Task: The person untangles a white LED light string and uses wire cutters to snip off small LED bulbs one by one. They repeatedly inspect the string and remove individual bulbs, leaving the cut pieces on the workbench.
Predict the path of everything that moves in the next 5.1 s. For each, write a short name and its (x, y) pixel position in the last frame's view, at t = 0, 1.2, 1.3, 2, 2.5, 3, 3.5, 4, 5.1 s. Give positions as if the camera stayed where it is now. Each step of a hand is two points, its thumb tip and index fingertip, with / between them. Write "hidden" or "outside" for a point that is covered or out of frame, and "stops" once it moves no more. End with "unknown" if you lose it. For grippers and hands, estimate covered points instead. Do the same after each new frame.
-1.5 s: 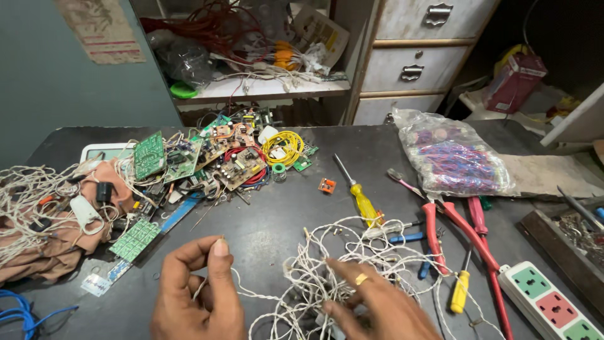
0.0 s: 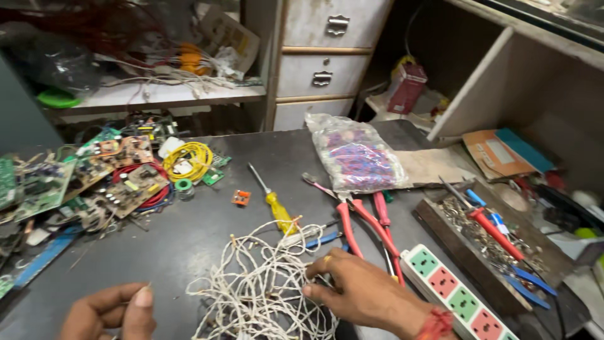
tangled white LED light string: (264, 288) (302, 282) (304, 283) (311, 302) (277, 308) (279, 304) (283, 302) stops
blue-handled wire cutters: (524, 281) (557, 280) (559, 280) (381, 249) (306, 305) (287, 323) (281, 322) (283, 320) (325, 306)
left hand: (144, 294)/(129, 296) (204, 278)/(196, 276) (204, 280)/(196, 278) (257, 288)/(252, 287) (236, 297)/(233, 294) (248, 297)/(246, 292) (266, 308)/(259, 296) (266, 307)/(258, 299) (252, 299)/(249, 301)
right hand: (310, 293)/(312, 278) (548, 291)/(553, 266) (548, 290)/(555, 267) (404, 251)/(402, 242) (302, 304)/(310, 266) (288, 311)/(281, 278) (287, 321)/(280, 263) (284, 322)/(286, 283) (305, 311)/(309, 294)

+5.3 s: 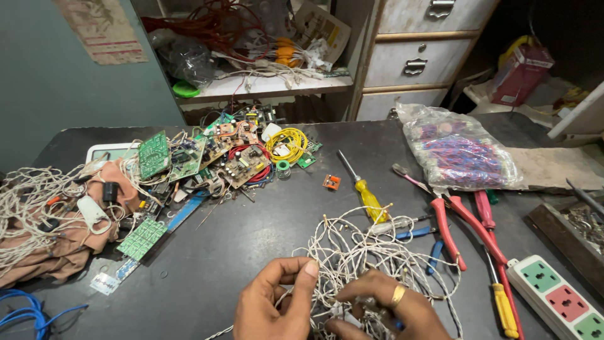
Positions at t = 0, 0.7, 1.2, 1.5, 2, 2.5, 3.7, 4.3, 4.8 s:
blue-handled wire cutters: (382, 314) (390, 278) (383, 282) (373, 303) (386, 280) (391, 277) (388, 280) (401, 276) (376, 279)
left hand: (314, 263)/(311, 264) (327, 270)/(320, 270) (318, 262)/(314, 262) (315, 262)/(309, 261) (341, 272)/(333, 271) (354, 274)/(348, 268) (349, 268)/(326, 249) (348, 268)/(318, 255) (346, 269)/(308, 257)
right hand: (339, 324)/(340, 299) (355, 281)/(356, 276) (359, 286)/(358, 288) (339, 311)/(341, 304) (362, 272)/(354, 277) (371, 269)/(357, 270) (364, 268)/(366, 254) (362, 270)/(362, 264) (366, 275)/(363, 246)

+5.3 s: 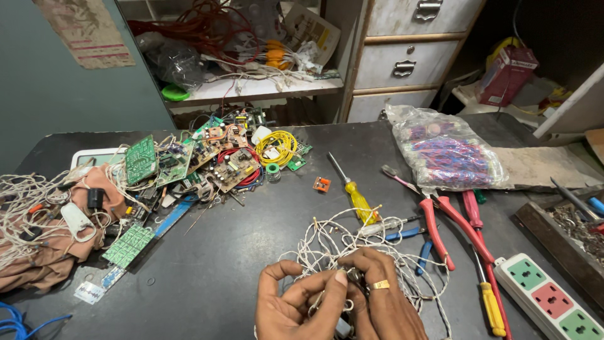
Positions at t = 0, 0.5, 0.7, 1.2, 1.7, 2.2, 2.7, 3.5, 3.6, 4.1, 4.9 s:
tangled white LED light string: (344, 272) (346, 272) (346, 271) (358, 278) (345, 273) stops
blue-handled wire cutters: (360, 285) (361, 289) (362, 285) (448, 254) stops
left hand: (338, 272)/(301, 262) (341, 273)/(303, 265) (343, 273)/(302, 263) (333, 272)/(295, 260) (331, 270)/(300, 258) (335, 277)/(332, 269) (331, 271)/(329, 263) (330, 269)/(329, 265) (331, 269)/(331, 266) (332, 269)/(331, 266) (333, 290)/(335, 285)
right hand: (351, 285)/(349, 257) (354, 287)/(357, 274) (359, 281)/(357, 260) (431, 250)/(455, 234) (351, 283)/(343, 266) (364, 271)/(350, 268) (354, 282)/(350, 267) (348, 287)/(343, 264) (349, 286)/(344, 265) (349, 289)/(344, 265) (350, 293)/(350, 278)

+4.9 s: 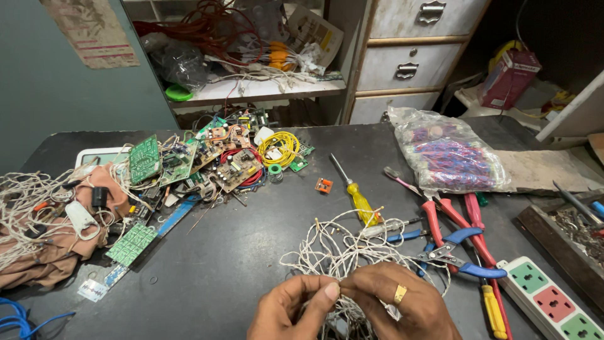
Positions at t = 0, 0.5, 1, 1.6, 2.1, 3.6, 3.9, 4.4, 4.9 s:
left hand: (333, 291)/(335, 286) (326, 286)/(331, 274) (332, 286)/(334, 269) (333, 287)/(335, 270) (339, 291)/(341, 273) (320, 288)/(317, 274) (324, 297)/(320, 282) (321, 286)/(320, 276) (313, 284)/(307, 278)
right hand: (351, 294)/(350, 279) (354, 283)/(348, 279) (352, 290)/(351, 277) (374, 269)/(364, 280) (357, 281)/(361, 280) (358, 280)/(352, 259) (357, 281)/(351, 264) (350, 289)/(349, 264) (351, 286)/(349, 269)

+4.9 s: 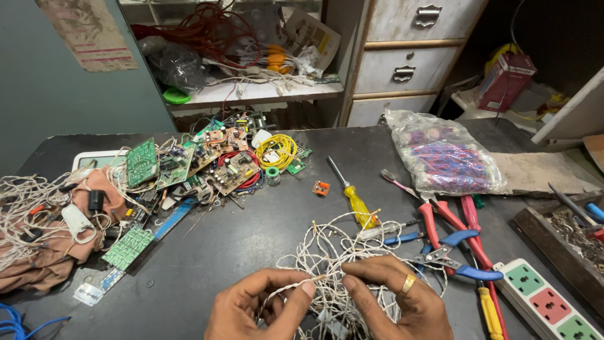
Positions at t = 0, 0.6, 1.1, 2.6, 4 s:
left hand: (311, 285)/(304, 279) (317, 291)/(310, 286) (315, 290)/(315, 285) (311, 289)/(318, 283) (332, 293)/(326, 283)
right hand: (349, 288)/(347, 270) (348, 290)/(344, 274) (346, 293)/(344, 278) (342, 296)/(340, 282) (343, 303)/(345, 291)

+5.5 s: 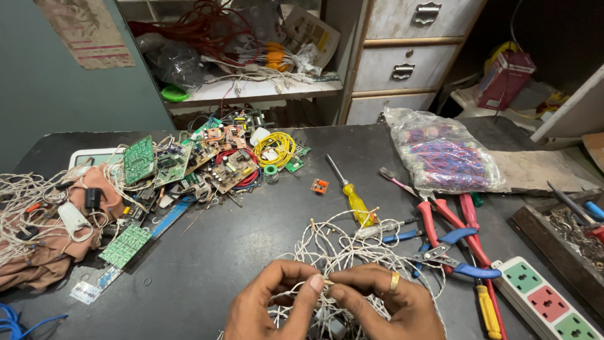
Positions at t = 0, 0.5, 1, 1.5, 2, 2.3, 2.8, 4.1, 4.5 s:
left hand: (316, 279)/(311, 272) (309, 290)/(314, 273) (317, 291)/(318, 284) (319, 295)/(322, 281) (320, 295)/(321, 282) (320, 301)/(322, 286) (326, 291)/(321, 284) (319, 282)/(315, 276) (324, 290)/(318, 282)

